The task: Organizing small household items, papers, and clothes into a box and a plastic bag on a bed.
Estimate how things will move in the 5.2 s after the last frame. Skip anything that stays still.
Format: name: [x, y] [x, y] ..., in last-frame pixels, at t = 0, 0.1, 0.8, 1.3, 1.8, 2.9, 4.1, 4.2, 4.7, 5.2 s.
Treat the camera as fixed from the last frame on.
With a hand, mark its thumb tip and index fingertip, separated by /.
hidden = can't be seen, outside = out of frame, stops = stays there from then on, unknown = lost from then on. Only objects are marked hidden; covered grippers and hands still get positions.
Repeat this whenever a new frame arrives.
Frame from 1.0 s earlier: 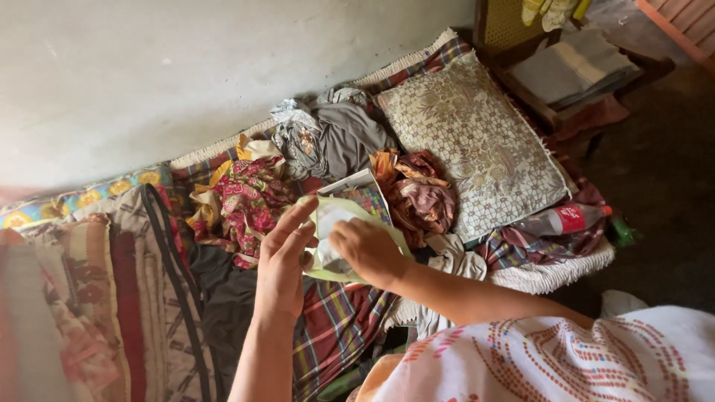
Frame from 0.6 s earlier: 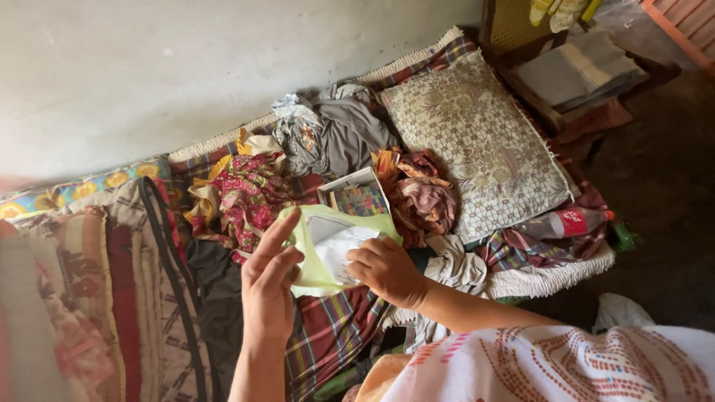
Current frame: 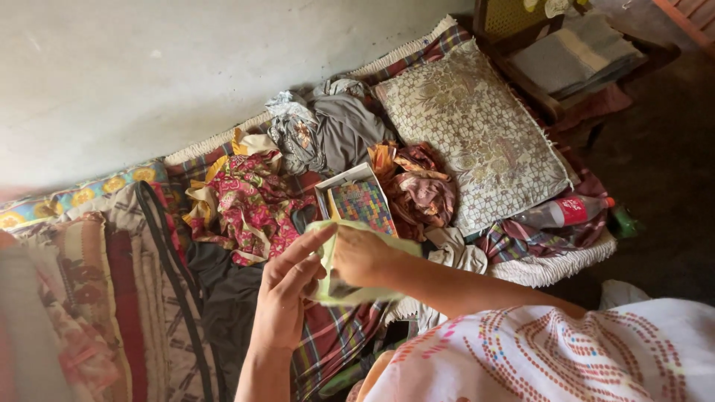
light green plastic bag: [355, 264] [357, 262] [363, 261] [343, 271] [343, 249] [365, 265] [383, 256] [387, 271] [365, 272] [386, 248]
white folded paper: [332, 266] [335, 272] [357, 245] [335, 271] [334, 254] hidden hidden hidden hidden hidden
left hand: [317, 259]/[327, 231] [317, 260]/[327, 232] [327, 264]/[329, 226] [314, 255]/[311, 219] [306, 261]/[298, 226] [348, 262]/[333, 232] [321, 272]/[322, 276] [339, 274]/[341, 278] [360, 267]/[359, 259] [361, 265]/[358, 253]
right hand: [337, 267]/[340, 255] [343, 263]/[347, 253] [358, 283]/[351, 272] [358, 276]/[342, 253] [382, 229]/[379, 223] [361, 253]/[345, 248] [402, 233]/[398, 234] [386, 257]/[382, 255] [377, 265]/[375, 263] [400, 219]/[401, 223]

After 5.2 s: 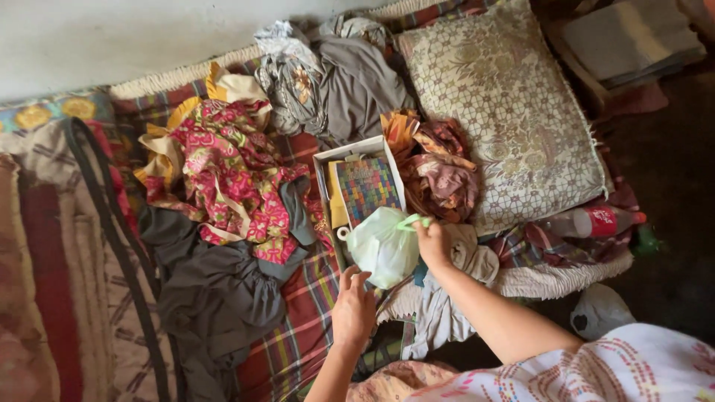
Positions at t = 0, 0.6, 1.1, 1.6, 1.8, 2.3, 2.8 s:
light green plastic bag: [384, 247] [378, 238] [379, 229] [384, 242] [384, 242] [355, 250] [331, 264]
open white shoebox with stationery: [364, 210] [364, 210] [364, 210] [367, 207] [372, 216] [339, 227] [311, 253]
left hand: [369, 291]/[366, 273] [369, 267]/[383, 235] [369, 257]/[378, 236] [351, 271]/[352, 259] [349, 288]/[348, 273] [346, 301]/[308, 306] [357, 334]/[354, 310]
right hand: [414, 224]/[414, 229] [384, 271]/[390, 233] [400, 257]/[390, 235] [410, 234]/[411, 222] [416, 239]/[410, 226] [402, 255]/[393, 239] [385, 268]/[371, 259]

